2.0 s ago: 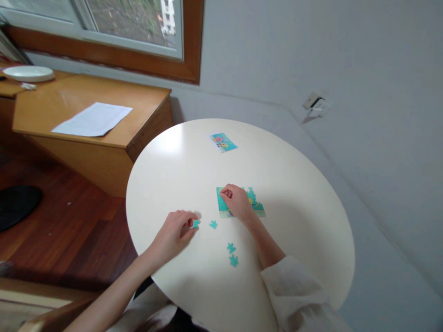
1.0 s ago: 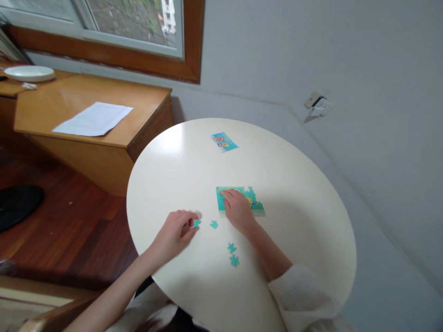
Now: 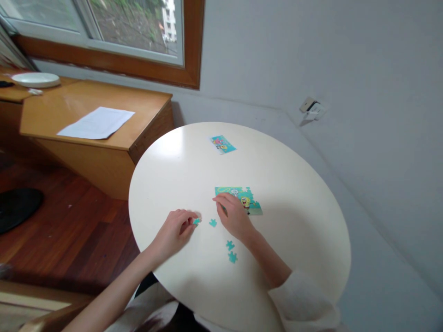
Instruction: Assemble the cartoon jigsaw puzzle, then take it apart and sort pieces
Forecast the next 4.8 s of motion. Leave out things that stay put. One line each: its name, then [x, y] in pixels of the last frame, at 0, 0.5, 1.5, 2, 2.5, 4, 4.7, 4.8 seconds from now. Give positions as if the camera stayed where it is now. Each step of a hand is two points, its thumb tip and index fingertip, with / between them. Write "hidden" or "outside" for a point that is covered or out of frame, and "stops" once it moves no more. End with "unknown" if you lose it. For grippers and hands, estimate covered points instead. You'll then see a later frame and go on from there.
teal puzzle piece: [197, 221] [200, 222] [219, 209] [223, 208] [260, 194] [254, 194] stops
left hand: [193, 224]/[199, 221] [195, 221]/[197, 224] [216, 210]/[214, 209] [223, 208]/[219, 213] [220, 199]/[224, 200] [215, 201]/[221, 201] stops
right hand: [218, 203]/[210, 201] [203, 223]/[200, 228] [221, 213]/[221, 207] [221, 212]/[218, 205] [260, 190]/[259, 193] [254, 192]/[251, 193] stops

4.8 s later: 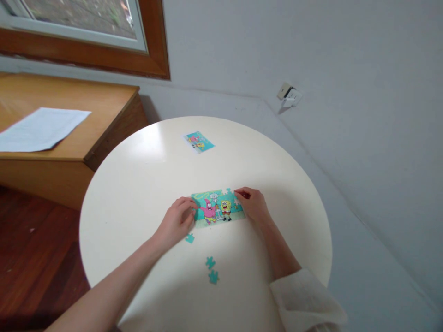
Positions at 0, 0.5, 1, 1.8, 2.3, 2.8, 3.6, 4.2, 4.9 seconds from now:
teal puzzle piece: [190, 239] [190, 239] [190, 239] [190, 239] [195, 236] [213, 207] [231, 190] stops
left hand: [192, 213]/[199, 210] [193, 212]/[199, 211] [189, 206]/[193, 205] [182, 241]/[188, 240] [187, 237]/[190, 239] [214, 207]/[209, 209] [207, 210]/[214, 207] stops
right hand: [236, 194]/[233, 194] [236, 195]/[234, 194] [248, 188]/[247, 188] [244, 191]/[243, 191] [241, 192]/[240, 192] [217, 209]/[211, 206] [232, 188]/[228, 187] [231, 189]/[228, 189] [234, 187]/[233, 184]

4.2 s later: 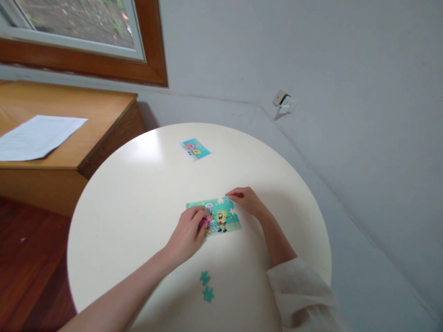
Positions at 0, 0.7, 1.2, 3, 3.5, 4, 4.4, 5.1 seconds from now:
teal puzzle piece: [205, 278] [205, 278] [205, 278] [207, 267] [206, 267] [215, 246] [244, 205] [242, 207]
left hand: [206, 222]/[211, 219] [204, 221]/[210, 218] [193, 213]/[200, 211] [192, 213]/[198, 210] [192, 213]/[198, 210] [192, 213]/[198, 210] [193, 213]/[198, 211] [195, 215]/[201, 213]
right hand: [228, 197]/[225, 198] [230, 195]/[230, 192] [229, 223]/[229, 223] [204, 270]/[203, 271] [205, 268]/[200, 270] [216, 253]/[213, 258] [243, 203]/[243, 194] [239, 205]/[240, 203]

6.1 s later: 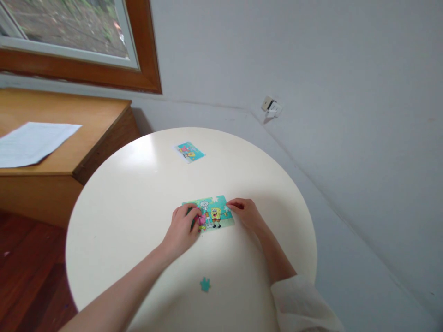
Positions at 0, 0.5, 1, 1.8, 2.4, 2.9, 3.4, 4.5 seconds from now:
teal puzzle piece: [205, 285] [205, 285] [205, 285] [206, 280] [207, 281] [208, 279] [208, 277] [216, 197]
left hand: [196, 220]/[202, 217] [197, 220]/[203, 217] [195, 219]/[202, 216] [188, 212]/[195, 210] stops
right hand: [228, 206]/[225, 207] [227, 207]/[225, 207] [230, 204]/[229, 203] [202, 295]/[203, 280] [208, 289]/[206, 283] [213, 284]/[205, 278] [214, 281]/[209, 280] [215, 196]/[215, 197]

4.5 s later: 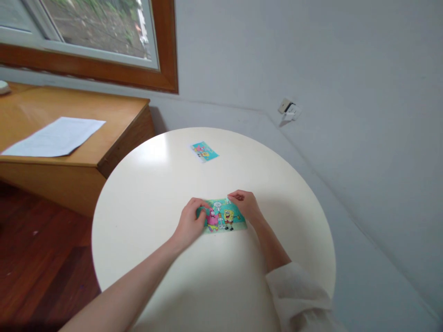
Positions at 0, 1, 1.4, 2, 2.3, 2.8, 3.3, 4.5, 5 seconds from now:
cartoon jigsaw puzzle: [219, 216] [219, 216] [219, 216] [219, 216] [219, 216] [217, 215] [214, 186] stops
left hand: [202, 211]/[209, 210] [202, 212]/[211, 211] [202, 212]/[212, 211] [203, 212]/[211, 212] [202, 211]/[210, 211] [195, 204]/[202, 204] [189, 199]/[194, 198] [202, 234]/[204, 212] [201, 203]/[198, 192]
right hand: [228, 197]/[228, 198] [228, 198]/[227, 200] [228, 198]/[227, 201] [228, 200]/[227, 201] [231, 195]/[229, 196] [213, 229]/[214, 207] [208, 193]/[211, 179] [225, 229]/[226, 210] [237, 190]/[235, 186]

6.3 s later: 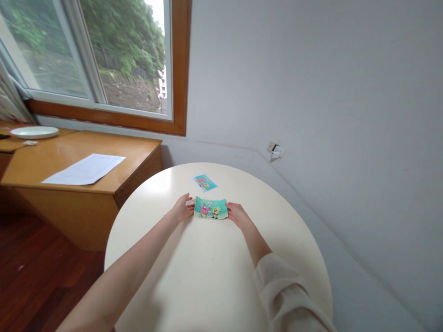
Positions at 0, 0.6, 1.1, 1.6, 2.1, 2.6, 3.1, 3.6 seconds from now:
cartoon jigsaw puzzle: [211, 208] [211, 208] [206, 222] [205, 219] [222, 216] [212, 217] [208, 225] [211, 224]
left hand: [189, 195]/[193, 197] [191, 196]/[204, 199] [188, 203]/[203, 204] [187, 203]/[202, 203] [193, 210]/[205, 208] [201, 208]/[216, 207] [203, 209]/[217, 206] [206, 209]/[216, 206]
right hand: [223, 204]/[222, 202] [223, 205]/[220, 202] [234, 209]/[216, 208] [225, 217]/[213, 213] [236, 209]/[225, 205] [200, 229]/[202, 213] [204, 216]/[211, 205] [208, 214]/[213, 201]

